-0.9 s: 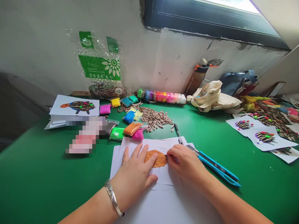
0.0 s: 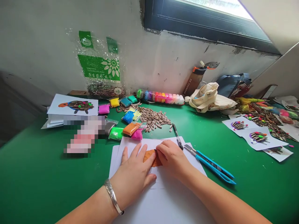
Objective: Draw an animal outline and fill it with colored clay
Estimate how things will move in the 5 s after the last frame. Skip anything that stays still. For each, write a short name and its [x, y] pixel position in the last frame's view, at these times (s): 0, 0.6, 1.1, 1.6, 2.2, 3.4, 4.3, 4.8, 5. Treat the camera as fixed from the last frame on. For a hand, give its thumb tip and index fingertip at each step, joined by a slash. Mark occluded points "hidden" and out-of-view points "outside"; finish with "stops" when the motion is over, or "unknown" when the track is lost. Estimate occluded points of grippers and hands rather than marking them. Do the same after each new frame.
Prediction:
sunflower seed: [156, 150] [151, 150] [149, 150] [147, 149] hidden hidden hidden [148, 148] [147, 148]
left hand: [151, 173]/[156, 154] [151, 174]/[157, 155] [148, 174]/[154, 157] [144, 177]/[150, 162] [145, 179]/[150, 161] [142, 182]/[143, 174] [144, 182]/[150, 159] [142, 179]/[149, 157] [142, 177]/[149, 156]
right hand: [160, 149]/[161, 157] [155, 149]/[156, 156] [152, 150]/[153, 155] [152, 148]/[150, 154] [148, 155]/[150, 157] [144, 156]/[146, 157] [145, 155]/[148, 155] [151, 145]/[149, 149] [150, 146]/[149, 150]

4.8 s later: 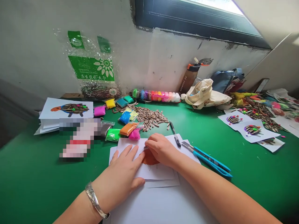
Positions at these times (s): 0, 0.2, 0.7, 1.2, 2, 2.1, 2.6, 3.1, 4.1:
sunflower seed: [145, 147] [145, 148] [154, 141] [159, 140] [157, 144] [156, 148] [162, 153] [160, 154] [163, 151]
flat orange clay oval: [150, 157] [150, 157] [152, 155] [151, 151] stops
small white paper card with animal outline: [146, 159] [146, 159] [146, 158] [142, 155] stops
left hand: [141, 179]/[147, 156] [141, 177]/[147, 155] [142, 175]/[145, 153] [142, 170]/[144, 149] [143, 169]/[147, 153] [144, 170]/[151, 158] [148, 173]/[154, 155] stops
right hand: [149, 144]/[147, 149] [148, 146]/[147, 150] [157, 140]/[154, 143] [163, 141]/[160, 144] [162, 143]/[159, 147] [161, 147]/[158, 152] [167, 151]/[165, 155] [164, 152]/[163, 157] [168, 148]/[166, 154]

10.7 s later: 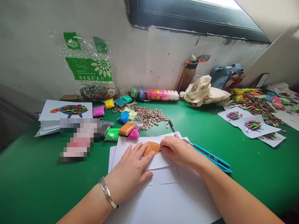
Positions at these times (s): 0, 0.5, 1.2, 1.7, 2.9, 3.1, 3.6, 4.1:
right hand: [165, 147]/[163, 151] [164, 147]/[162, 152] [161, 150]/[160, 155] [160, 152]/[160, 157] [165, 148]/[162, 153] stops

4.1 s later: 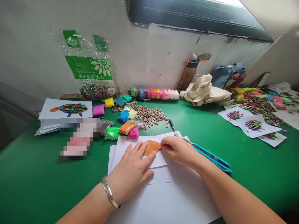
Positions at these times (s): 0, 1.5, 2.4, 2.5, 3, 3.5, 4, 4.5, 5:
sunflower seed: [160, 149] [152, 155] [153, 154] [153, 154] [154, 154] stops
right hand: [166, 147]/[164, 151] [156, 154]/[154, 158] [155, 152]/[157, 158] [156, 153]/[157, 158] [157, 151]/[159, 157] [160, 151]/[161, 156] [159, 151]/[162, 156] [161, 150]/[160, 154] [161, 150]/[160, 155]

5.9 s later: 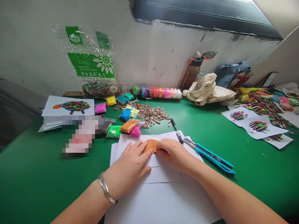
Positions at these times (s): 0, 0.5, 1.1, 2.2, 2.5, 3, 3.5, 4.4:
sunflower seed: [156, 152] [156, 152] [156, 153] [153, 154] [153, 154] [150, 155] [151, 153] [159, 150]
right hand: [161, 149]/[162, 156] [162, 150]/[163, 156] [162, 150]/[162, 155] [157, 152]/[156, 156] [159, 151]/[158, 157] [156, 153]/[154, 159] [156, 152]/[153, 157] [163, 149]/[162, 153]

